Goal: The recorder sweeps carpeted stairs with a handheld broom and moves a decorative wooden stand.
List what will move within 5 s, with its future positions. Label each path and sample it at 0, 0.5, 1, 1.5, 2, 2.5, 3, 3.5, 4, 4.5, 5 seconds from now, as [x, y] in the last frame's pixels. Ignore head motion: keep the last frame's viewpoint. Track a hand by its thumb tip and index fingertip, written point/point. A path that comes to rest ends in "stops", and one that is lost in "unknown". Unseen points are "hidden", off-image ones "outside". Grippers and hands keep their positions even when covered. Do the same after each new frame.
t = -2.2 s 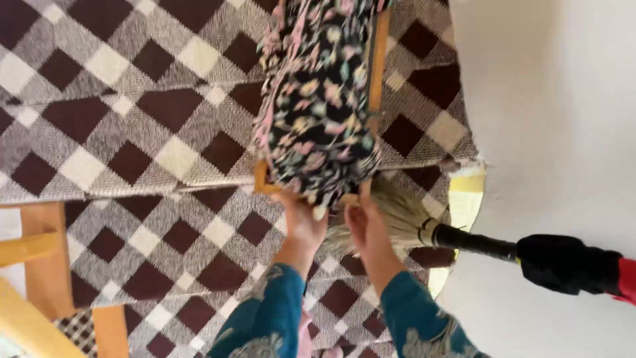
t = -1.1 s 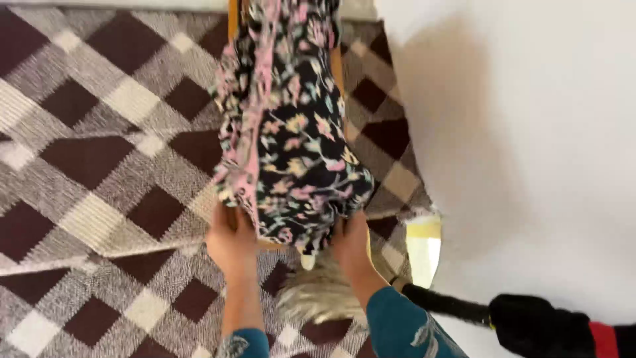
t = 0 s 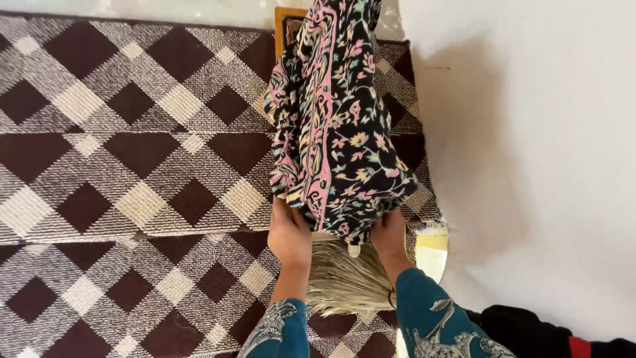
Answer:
wooden stand: [336, 154] [326, 154] [317, 147] [308, 145] [302, 140] [296, 136] [298, 129] [295, 134] [292, 140] stops
black and pink floral cloth cover: [336, 124] [332, 122] [343, 119] [356, 132] [339, 124] [342, 120] [349, 112] [349, 111] [349, 109] [347, 112] [333, 109]
left hand: [292, 207]/[276, 193] [284, 205]/[269, 189] [303, 226]/[297, 201] [311, 68]/[305, 64] [297, 60]/[277, 41] [307, 58]/[285, 40] [311, 51]/[288, 34] [312, 55]/[290, 39] [297, 10]/[301, 15] [308, 36]/[310, 13] [307, 68]/[298, 74]
right hand: [375, 211]/[377, 203] [365, 199]/[377, 181] [391, 219]/[400, 209] [351, 255]/[377, 258] [314, 237]/[350, 250] [316, 230]/[356, 243] [323, 226]/[364, 235] [332, 217]/[361, 232] [316, 202]/[323, 205] [312, 209]/[322, 209] [300, 219]/[313, 213]

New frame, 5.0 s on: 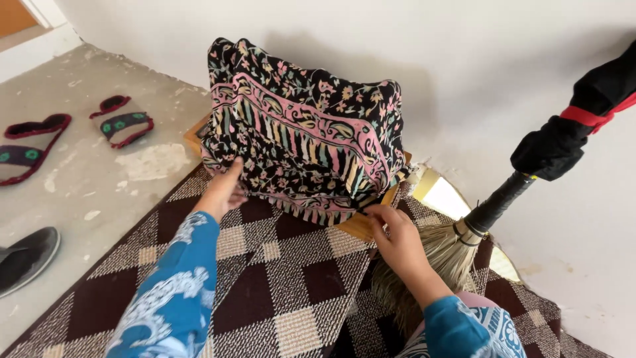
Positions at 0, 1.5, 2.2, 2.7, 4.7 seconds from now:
black and pink floral cloth cover: [303, 134] [314, 157] stops
straw hand broom with black handle: [499, 202] [499, 202] [499, 202] [499, 202] [549, 337]
left hand: [239, 160]/[234, 175] [368, 306]/[373, 283] [359, 345]/[352, 316] [374, 334]/[364, 306] unknown
right hand: [369, 221]/[369, 208] [497, 248]/[489, 238] [482, 239]/[474, 238] [536, 275]/[518, 277] outside/[597, 330]

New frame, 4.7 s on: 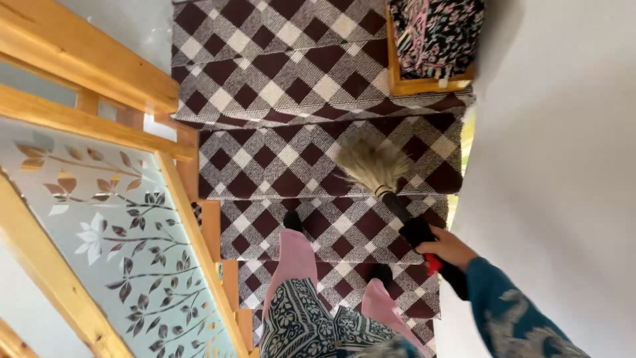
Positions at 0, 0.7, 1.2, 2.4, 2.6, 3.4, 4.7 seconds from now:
straw hand broom with black handle: [399, 211] [379, 218] [357, 228] [232, 212] [198, 208] [216, 189] [221, 193]
left hand: [613, 339]/[597, 340] [308, 236]/[314, 239] [294, 255]/[302, 259] [245, 253]/[245, 249] [219, 236]/[218, 236] [214, 224]/[212, 229] [214, 229]/[211, 235]
right hand: [420, 247]/[420, 234] [404, 262]/[400, 241] [385, 263]/[382, 252] [268, 258]/[270, 249] [260, 249]/[260, 246] [249, 250]/[247, 246] [267, 261]/[264, 255]

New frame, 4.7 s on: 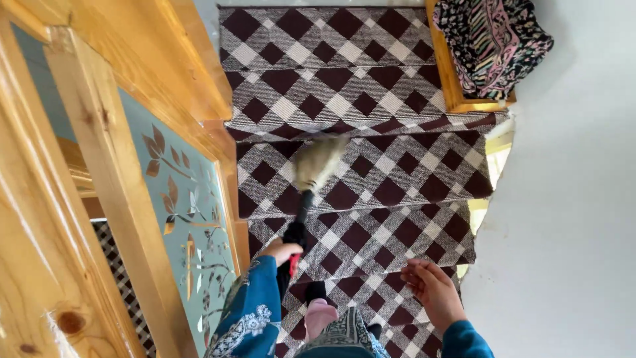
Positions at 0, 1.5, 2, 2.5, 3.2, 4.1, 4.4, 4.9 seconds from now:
straw hand broom with black handle: [303, 209] [346, 235] [311, 217] [279, 202] [285, 202] [296, 231] [381, 228] [509, 207]
left hand: [302, 248]/[297, 255] [331, 265]/[327, 269] [317, 251]/[313, 254] [283, 240]/[281, 248] [295, 241]/[293, 248] [314, 253]/[313, 258] [391, 262]/[386, 267] [491, 231]/[478, 247]
right hand: [421, 268]/[410, 263] [432, 281]/[421, 275] [434, 277]/[423, 272] [395, 265]/[385, 263] [406, 269]/[395, 266] [427, 276]/[415, 272] [440, 267]/[423, 270] [507, 233]/[504, 235]

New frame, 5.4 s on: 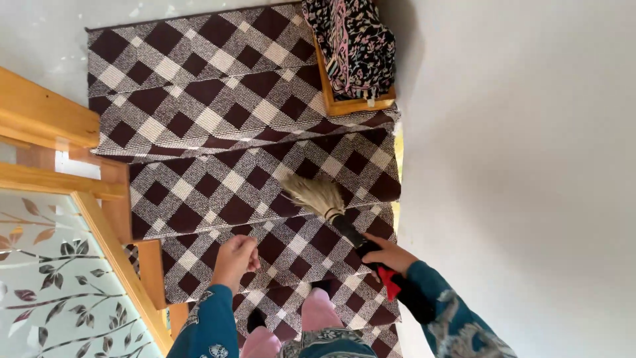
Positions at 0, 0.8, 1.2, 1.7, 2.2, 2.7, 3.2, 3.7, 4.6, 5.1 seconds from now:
straw hand broom with black handle: [348, 231] [379, 203] [335, 228] [366, 204] [382, 187] [342, 217] [331, 240] [359, 225] [322, 236] [341, 242]
left hand: [254, 240]/[257, 248] [236, 236]/[239, 240] [235, 239]/[236, 241] [232, 244]/[234, 244] [226, 241]/[228, 242] [228, 242]/[231, 243] [236, 241]/[238, 242] [232, 247]/[236, 247] [242, 230]/[245, 230] [236, 248]/[239, 249]
right hand: [366, 259]/[365, 235] [390, 228]/[388, 205] [348, 251]/[348, 226] [363, 228]/[370, 206] [385, 217]/[386, 195] [360, 244]/[355, 220] [348, 262]/[345, 241] [361, 248]/[363, 230] [341, 255]/[335, 231] [349, 263]/[348, 243]

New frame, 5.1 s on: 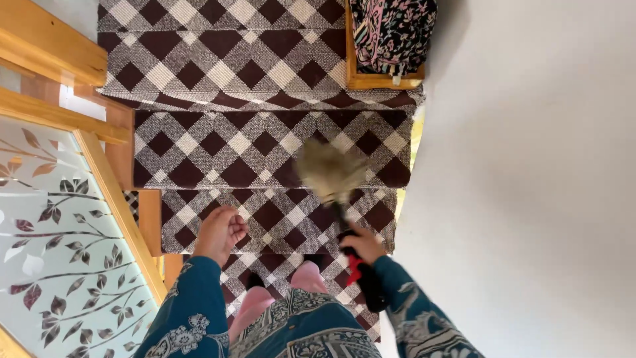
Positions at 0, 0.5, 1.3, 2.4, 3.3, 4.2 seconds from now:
straw hand broom with black handle: [341, 219] [397, 183] [387, 178] [324, 184] [292, 197] [250, 165]
left hand: [233, 209]/[236, 210] [231, 210]/[233, 211] [215, 211]/[219, 212] [218, 212]/[222, 213] [201, 221]/[204, 221] [105, 210]/[107, 213]
right hand: [346, 241]/[347, 221] [387, 207]/[388, 193] [385, 195]/[384, 191] [335, 213]/[332, 190] [305, 212]/[303, 192] [246, 189]/[258, 168]

